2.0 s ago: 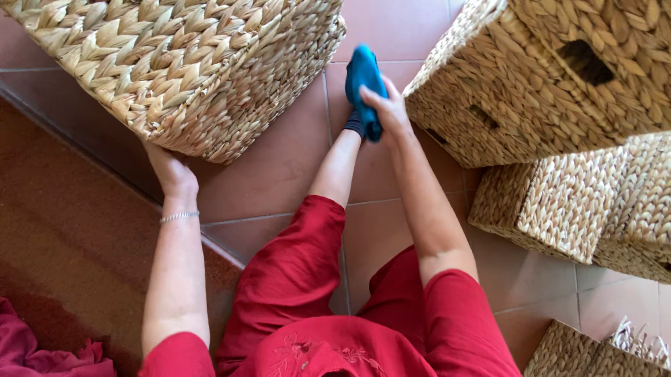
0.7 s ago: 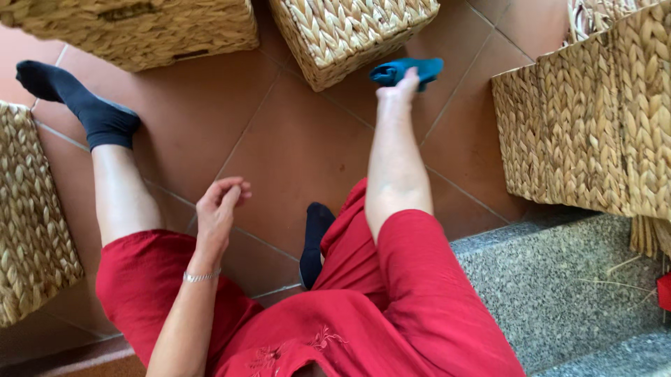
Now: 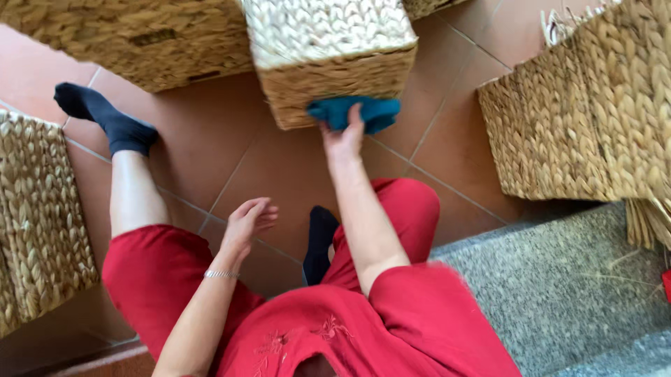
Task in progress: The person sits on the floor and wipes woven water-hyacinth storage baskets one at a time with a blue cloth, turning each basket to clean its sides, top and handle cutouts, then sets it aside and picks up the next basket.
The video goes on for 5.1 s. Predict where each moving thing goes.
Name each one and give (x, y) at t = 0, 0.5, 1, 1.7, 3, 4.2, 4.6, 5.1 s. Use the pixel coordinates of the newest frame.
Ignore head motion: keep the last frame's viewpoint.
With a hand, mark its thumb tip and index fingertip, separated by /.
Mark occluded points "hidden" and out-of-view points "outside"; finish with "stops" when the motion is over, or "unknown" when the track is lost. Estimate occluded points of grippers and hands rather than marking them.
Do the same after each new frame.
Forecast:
blue cloth: (353, 112) (311, 219) (263, 184) (228, 180) (138, 193) (157, 47) (152, 95) (167, 268)
small woven basket with handle cutout: (330, 52) (297, 106) (207, 153) (198, 145) (206, 142) (207, 157) (207, 155) (205, 134)
left hand: (258, 202)/(267, 200) (239, 165)/(270, 155) (117, 143)/(131, 165) (172, 199)/(188, 180) (138, 190)/(155, 187) (145, 190)/(165, 182) (145, 194)/(164, 189) (130, 192)/(143, 178)
right hand: (363, 103)/(351, 97) (318, 218)/(307, 205) (312, 212)/(305, 184) (282, 205)/(242, 192) (208, 202)/(169, 199) (214, 102)/(184, 90) (227, 119)/(188, 108) (230, 257)/(199, 259)

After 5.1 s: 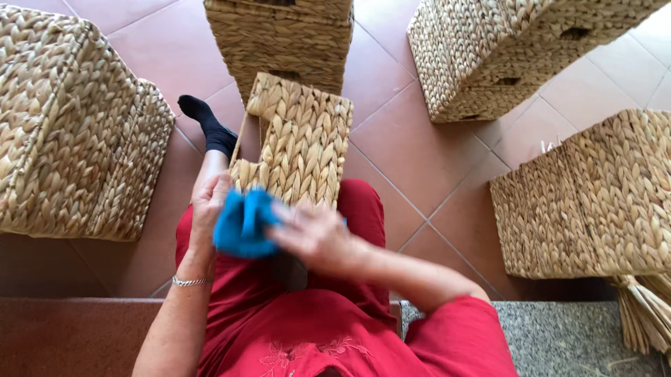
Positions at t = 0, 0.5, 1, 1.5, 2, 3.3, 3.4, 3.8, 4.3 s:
blue cloth: (247, 223) (270, 174) (340, 79) (324, 94) (276, 171) (271, 166) (279, 168) (334, 154) (256, 259)
small woven basket with handle cutout: (294, 152) (299, 158) (314, 169) (309, 167) (293, 156) (226, 239) (225, 244) (264, 209) (303, 191)
left hand: (224, 175)/(235, 170) (238, 176)/(247, 168) (257, 184)/(264, 172) (256, 181)/(263, 171) (237, 169)/(246, 165) (208, 132)/(211, 161) (204, 140)/(208, 168) (196, 177)/(197, 202) (223, 237)/(228, 246)
right hand: (292, 233)/(273, 223) (304, 198)/(288, 180) (351, 120)/(344, 100) (347, 126)/(337, 112) (317, 190)/(307, 183) (302, 193)/(294, 175) (305, 190)/(299, 174) (342, 172)/(342, 160) (290, 253)/(279, 250)

